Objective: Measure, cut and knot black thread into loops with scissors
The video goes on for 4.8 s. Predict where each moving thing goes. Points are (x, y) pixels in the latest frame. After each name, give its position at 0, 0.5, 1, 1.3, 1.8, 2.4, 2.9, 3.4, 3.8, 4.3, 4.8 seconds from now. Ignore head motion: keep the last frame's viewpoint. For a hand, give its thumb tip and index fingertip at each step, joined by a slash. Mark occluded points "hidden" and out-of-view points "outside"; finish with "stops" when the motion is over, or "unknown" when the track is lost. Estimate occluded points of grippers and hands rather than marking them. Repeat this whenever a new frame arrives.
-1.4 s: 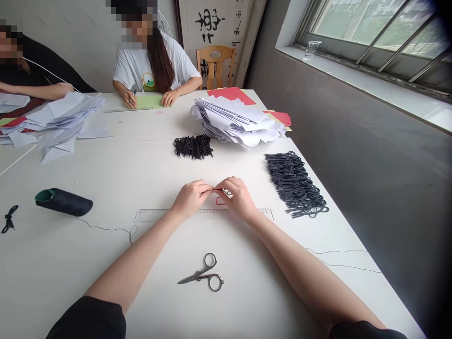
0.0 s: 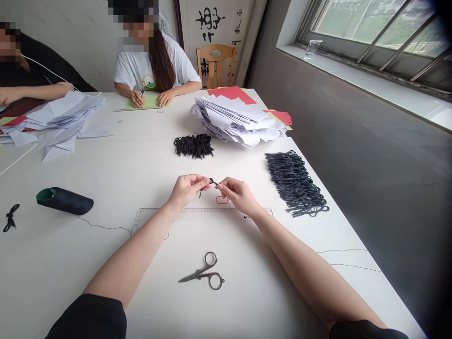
black knotted cord loop: (211, 183) (209, 180) (211, 183) (211, 184) (213, 189) (217, 190) (213, 184) (214, 184) (216, 183) (217, 182) (219, 180)
left hand: (211, 179)/(210, 182) (207, 176)/(207, 179) (211, 179)/(211, 183) (212, 180)/(212, 184) (213, 185)/(214, 189) (213, 189)/(216, 191) (209, 185)/(209, 191) (212, 182)/(206, 190) (211, 183)/(206, 188) (211, 182)/(203, 188) (212, 181)/(203, 187)
right hand: (218, 185)/(219, 192) (215, 190)/(215, 197) (217, 186)/(211, 185) (217, 185)/(212, 185) (218, 188)/(217, 190) (221, 193)/(223, 194) (216, 182)/(216, 188) (221, 179)/(222, 186) (224, 177)/(225, 184) (226, 175)/(227, 182) (227, 174)/(229, 181)

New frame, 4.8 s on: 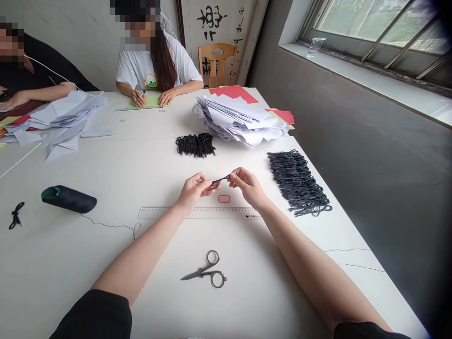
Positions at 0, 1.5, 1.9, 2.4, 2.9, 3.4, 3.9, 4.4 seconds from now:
black knotted cord loop: (221, 179) (252, 178) (294, 170) (297, 177) hidden hidden hidden hidden
black thread spool with green core: (69, 199) (69, 199) (69, 199) (69, 199) (69, 199) (69, 199) (69, 199) (57, 195)
left hand: (215, 180)/(205, 185) (228, 195)/(227, 195) (227, 192)/(227, 195) (227, 192)/(227, 196) (227, 192)/(227, 196) (192, 176)/(194, 168) (68, 198)/(33, 194) (62, 185)/(60, 187)
right hand: (230, 173)/(231, 180) (269, 163)/(269, 168) (302, 158)/(305, 162) (311, 164)/(312, 168) unknown

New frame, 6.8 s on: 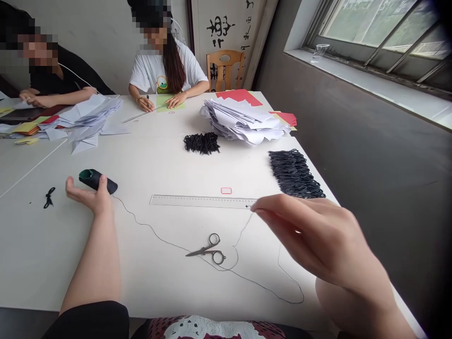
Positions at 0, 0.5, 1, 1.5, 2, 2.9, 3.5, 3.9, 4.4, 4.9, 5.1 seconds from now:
long black thread from spool: (226, 269) (200, 202) (184, 196) (207, 191) (194, 218) (137, 211) (136, 212) (136, 213) stops
short black thread piece: (326, 235) (326, 235) (326, 235) (326, 235) (326, 235) (303, 236) (296, 237) (345, 243) (248, 234) (287, 232) (287, 233)
right hand: (265, 214)/(258, 219) (251, 192)/(240, 193) (279, 182)/(274, 187) (231, 191)/(227, 192) (233, 196)/(232, 198) (298, 233)/(297, 238) (299, 228)/(297, 235) (300, 243)/(294, 251) (217, 188)/(218, 190) (221, 185)/(223, 191) (219, 188)/(217, 192)

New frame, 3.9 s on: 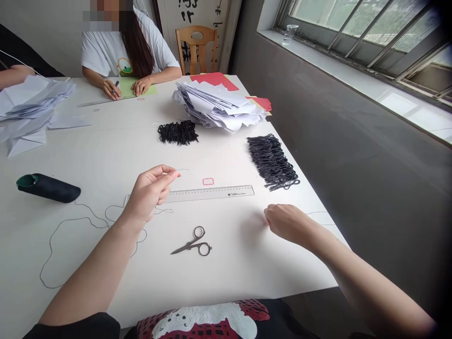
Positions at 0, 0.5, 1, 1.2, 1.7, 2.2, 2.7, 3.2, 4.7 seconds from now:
short black thread piece: (314, 217) (230, 226) (266, 217) (267, 218) (264, 216) (266, 214) (267, 211) stops
left hand: (178, 173)/(177, 178) (195, 179)/(192, 186) (197, 183)/(198, 186) (195, 185)/(196, 187) (192, 184)/(193, 186) (196, 188)/(197, 192) (197, 188)/(200, 194) (198, 186)/(197, 195) (200, 187)/(202, 192)
right hand: (278, 223)/(273, 231) (196, 181)/(198, 183) (201, 177)/(203, 183) (199, 180)/(198, 185) (197, 184)/(196, 186) (197, 183)/(193, 186) (199, 182)/(198, 189) stops

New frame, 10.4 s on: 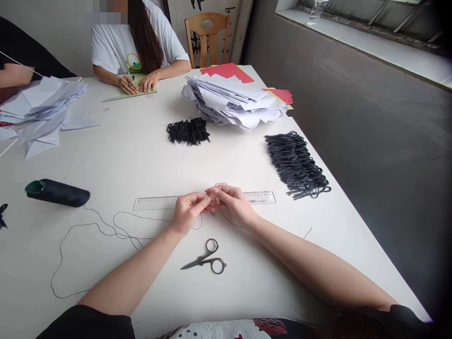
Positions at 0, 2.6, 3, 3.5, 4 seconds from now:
short black thread piece: (307, 234) (239, 227) (231, 223) (229, 220) (228, 219)
left hand: (212, 197)/(214, 203) (208, 193)/(206, 200) stops

